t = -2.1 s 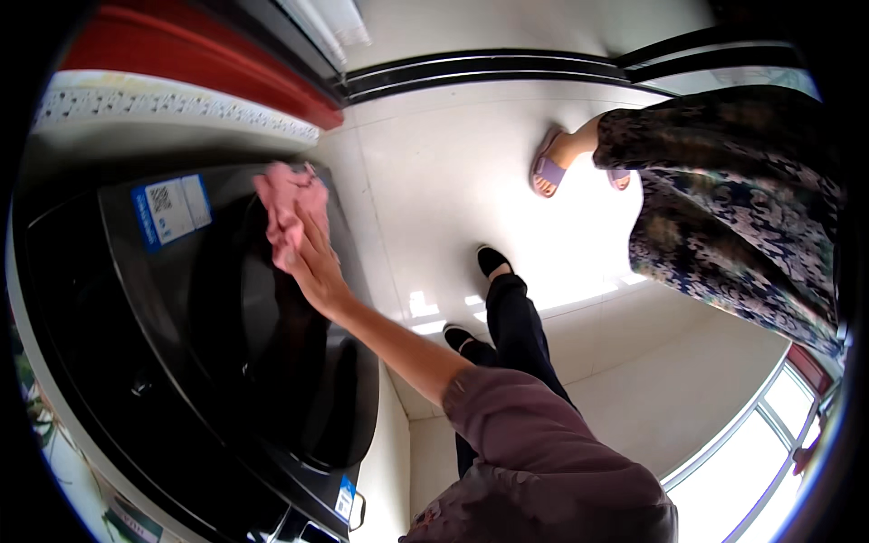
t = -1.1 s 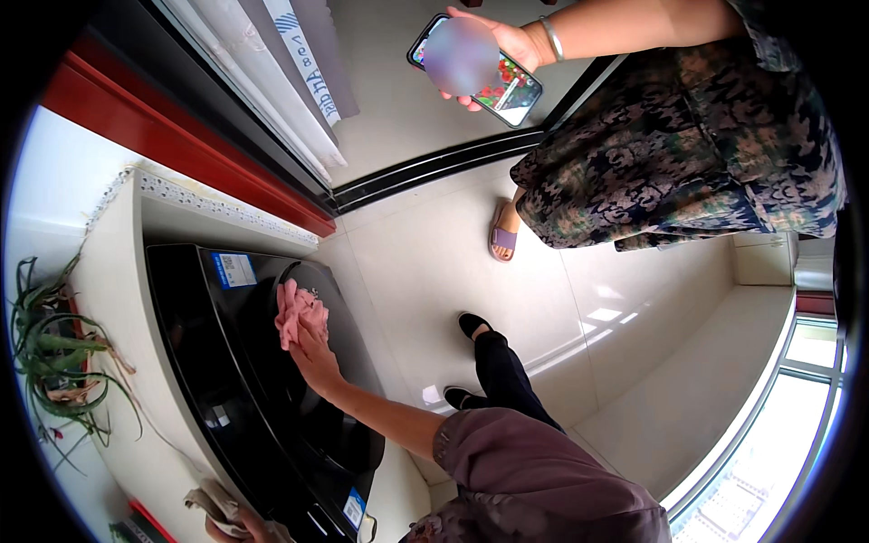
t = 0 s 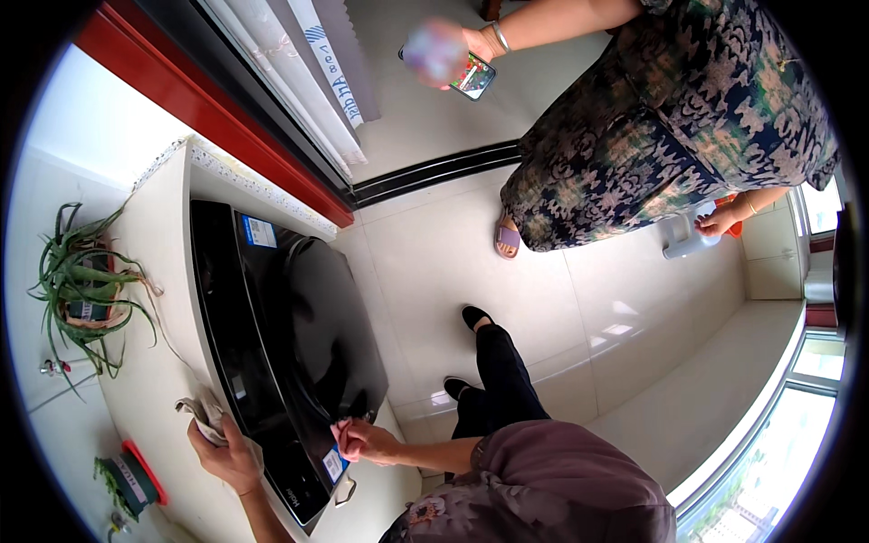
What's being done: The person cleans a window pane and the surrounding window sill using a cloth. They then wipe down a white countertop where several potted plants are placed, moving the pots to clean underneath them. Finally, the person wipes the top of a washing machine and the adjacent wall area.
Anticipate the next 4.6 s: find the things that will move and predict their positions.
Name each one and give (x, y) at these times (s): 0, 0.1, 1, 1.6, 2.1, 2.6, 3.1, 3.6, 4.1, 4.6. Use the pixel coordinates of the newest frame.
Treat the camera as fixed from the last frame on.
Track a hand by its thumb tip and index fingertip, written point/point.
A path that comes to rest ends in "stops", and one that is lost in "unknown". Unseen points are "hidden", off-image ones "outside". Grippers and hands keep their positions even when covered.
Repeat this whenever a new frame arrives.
pink cloth: (348, 438) (353, 444) (376, 433) (375, 437) (378, 435) (379, 434) (384, 428) (387, 423) (386, 416) (387, 415)
beige cloth: (208, 418) (207, 418) (216, 450) (221, 469) (218, 470) (213, 466) (207, 459) (210, 456) (207, 449) (204, 443)
left hand: (221, 418)/(197, 413) (220, 418)/(195, 412) (229, 450)/(207, 443) (234, 470)/(209, 463) (231, 471)/(208, 465) (225, 468)/(200, 461) (221, 461)/(197, 455) (223, 456)/(198, 449) unknown
right hand: (351, 447)/(347, 446) (356, 452)/(355, 453) (374, 435)/(369, 426) (376, 434)/(374, 428) (378, 431)/(373, 423) (377, 428)/(373, 420) (377, 426)/(379, 415) (383, 421)/(381, 410) (382, 407)/(376, 399) (385, 410)/(381, 396)

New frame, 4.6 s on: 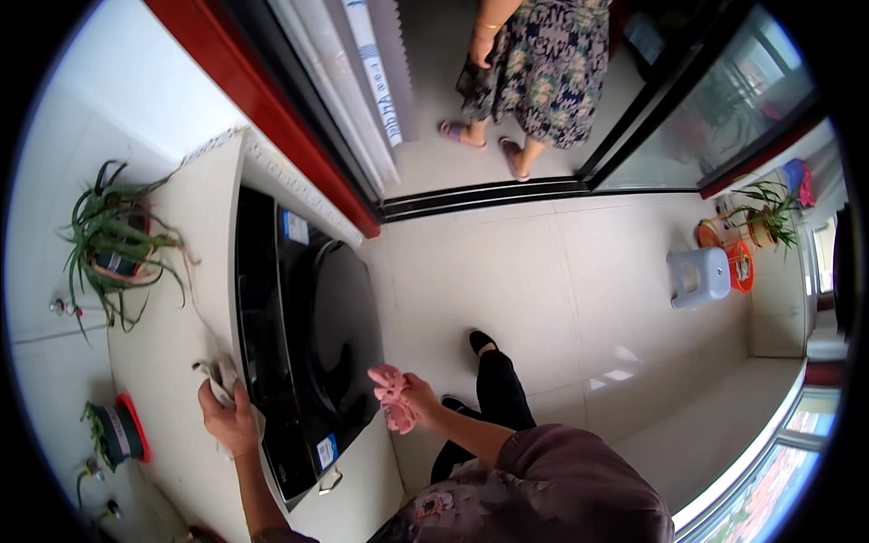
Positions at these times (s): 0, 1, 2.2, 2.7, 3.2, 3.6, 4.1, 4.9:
pink cloth: (392, 396) (294, 207) (231, 206) (235, 211) (334, 230) (269, 200) (268, 205) (252, 194)
beige cloth: (219, 381) (230, 379) (235, 377) (231, 379) (224, 315) (248, 276) (249, 277) (248, 287)
left hand: (236, 382)/(211, 375) (246, 382)/(223, 376) (250, 381)/(226, 372) (249, 383)/(226, 374) (239, 327)/(216, 317) (252, 289)/(239, 270) (252, 290)/(238, 273) (247, 298)/(234, 279)
right hand: (392, 390)/(390, 378) (296, 206)/(293, 191) (221, 237)/(215, 235) (215, 243)/(215, 241) (309, 215)/(308, 212) (262, 232)/(256, 209) (254, 237)/(250, 208) (256, 198)/(253, 199)

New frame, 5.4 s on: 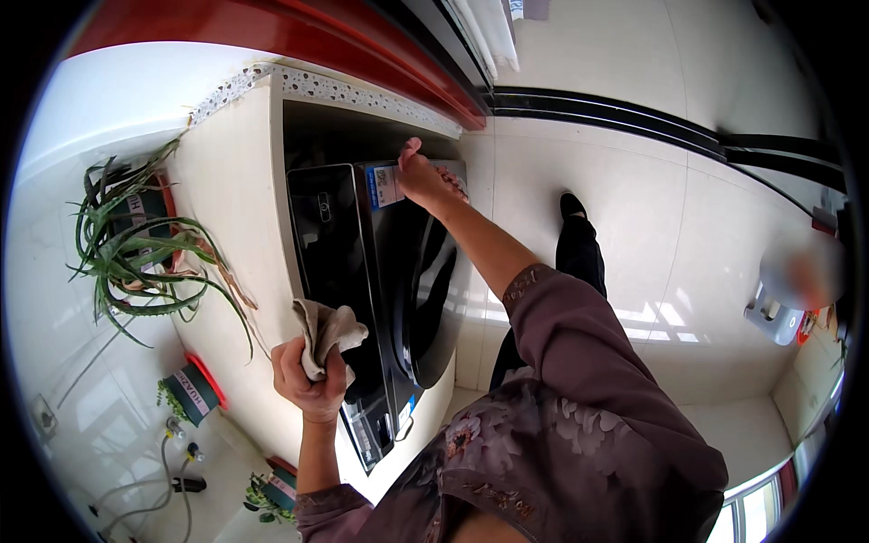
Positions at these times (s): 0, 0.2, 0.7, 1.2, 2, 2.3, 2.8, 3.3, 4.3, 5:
pink cloth: (424, 170) (394, 215) (411, 167) (368, 34) outside hidden outside outside outside (467, 94)
beige cloth: (327, 334) (327, 333) (323, 344) (328, 337) (331, 330) (336, 326) (333, 326) (336, 320) (328, 331) (321, 358)
left hand: (326, 347)/(304, 336) (325, 349)/(303, 338) (325, 357)/(302, 348) (329, 350)/(309, 342) (336, 343)/(315, 337) (342, 334)/(320, 331) (348, 331)/(323, 327) (349, 323)/(322, 317) (328, 341)/(307, 339) (323, 368)/(296, 365)
right hand: (403, 170)/(407, 156) (381, 246)/(389, 220) (410, 180)/(412, 166) (378, 67)/(379, 27) unknown

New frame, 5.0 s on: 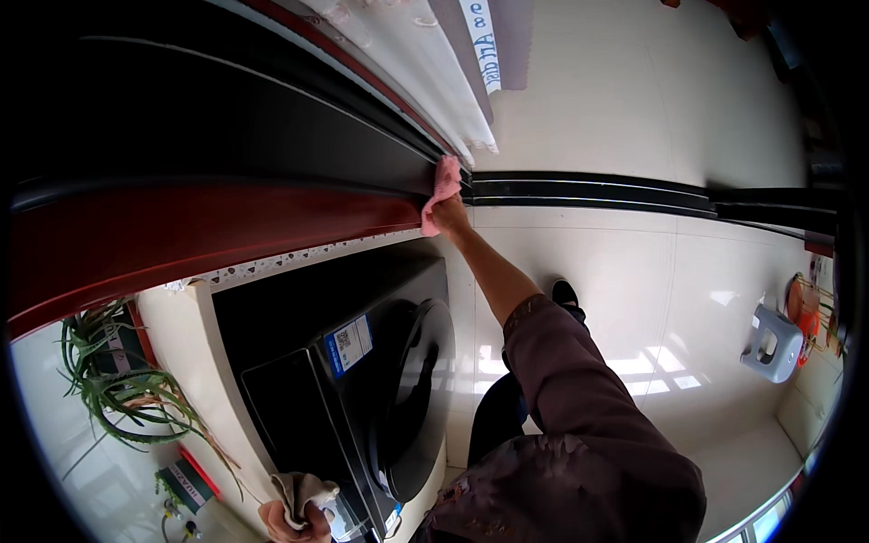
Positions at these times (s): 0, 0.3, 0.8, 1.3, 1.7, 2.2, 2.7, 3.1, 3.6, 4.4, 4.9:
pink cloth: (443, 193) (433, 229) (366, 236) (450, 222) (429, 227) (585, 260) (817, 258) (791, 233) (802, 187) (798, 124) hidden
beige cloth: (303, 494) (306, 502) (295, 496) hidden hidden hidden (290, 453) hidden hidden hidden outside
left hand: (306, 503)/(281, 499) (313, 505)/(280, 505) (304, 502)/(272, 503) (306, 513)/(264, 510) (303, 484)/(265, 481) (297, 478)/(265, 473) (290, 456)/(264, 456) (300, 417)/(267, 417) (472, 141)/(428, 134) outside outside
right hand: (430, 207)/(437, 188) (425, 232)/(420, 230) (366, 254)/(372, 216) (438, 224)/(443, 215) (417, 231)/(423, 226) (610, 274)/(575, 237) unknown

